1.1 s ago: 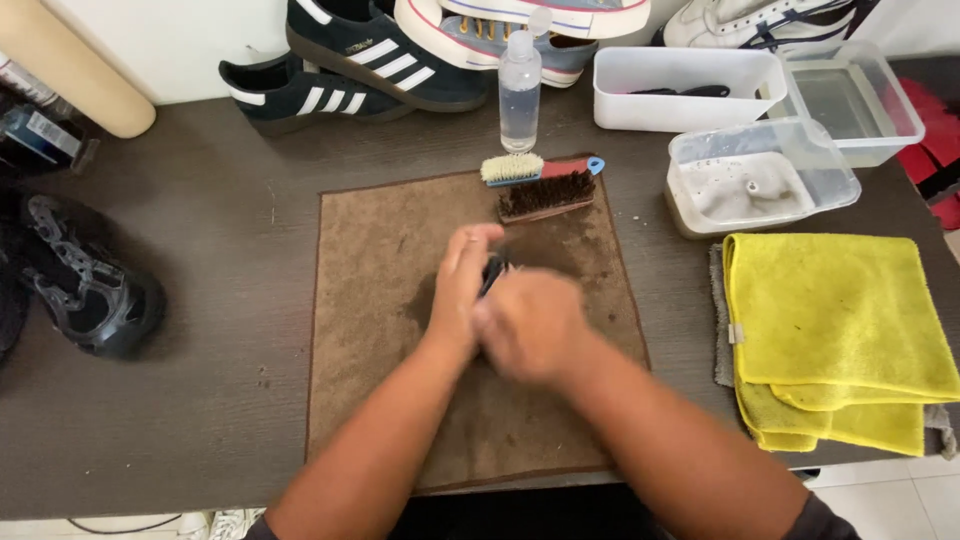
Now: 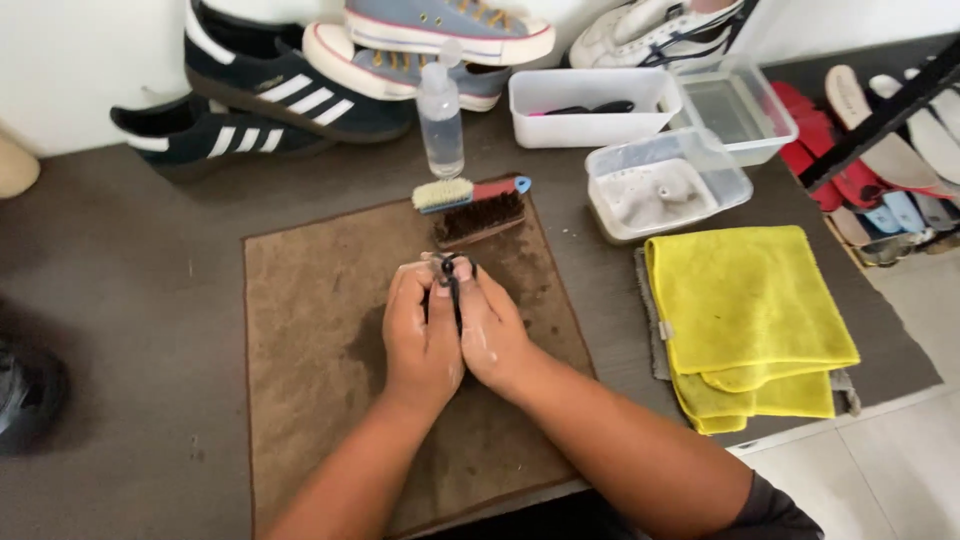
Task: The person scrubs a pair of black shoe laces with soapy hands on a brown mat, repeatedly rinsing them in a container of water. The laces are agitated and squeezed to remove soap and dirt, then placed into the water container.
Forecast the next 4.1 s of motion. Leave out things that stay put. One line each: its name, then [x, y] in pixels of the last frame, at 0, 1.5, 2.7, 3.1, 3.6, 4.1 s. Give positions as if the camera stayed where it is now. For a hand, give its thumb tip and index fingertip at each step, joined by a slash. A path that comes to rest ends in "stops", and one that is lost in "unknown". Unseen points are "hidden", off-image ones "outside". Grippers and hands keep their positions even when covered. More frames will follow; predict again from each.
bundle of black shoelaces: [451, 288] [429, 299] [625, 192] [638, 175] [640, 178] [639, 162]
left hand: [441, 280]/[448, 301] [410, 273]/[452, 263] [451, 286]/[484, 295] [503, 310]/[519, 323] [552, 359]/[541, 350] [542, 359]/[532, 340]
right hand: [461, 255]/[439, 291] [454, 341]/[415, 299] [648, 198]/[641, 193] [646, 172]/[648, 160] [649, 177]/[641, 166] [648, 156]/[644, 145]

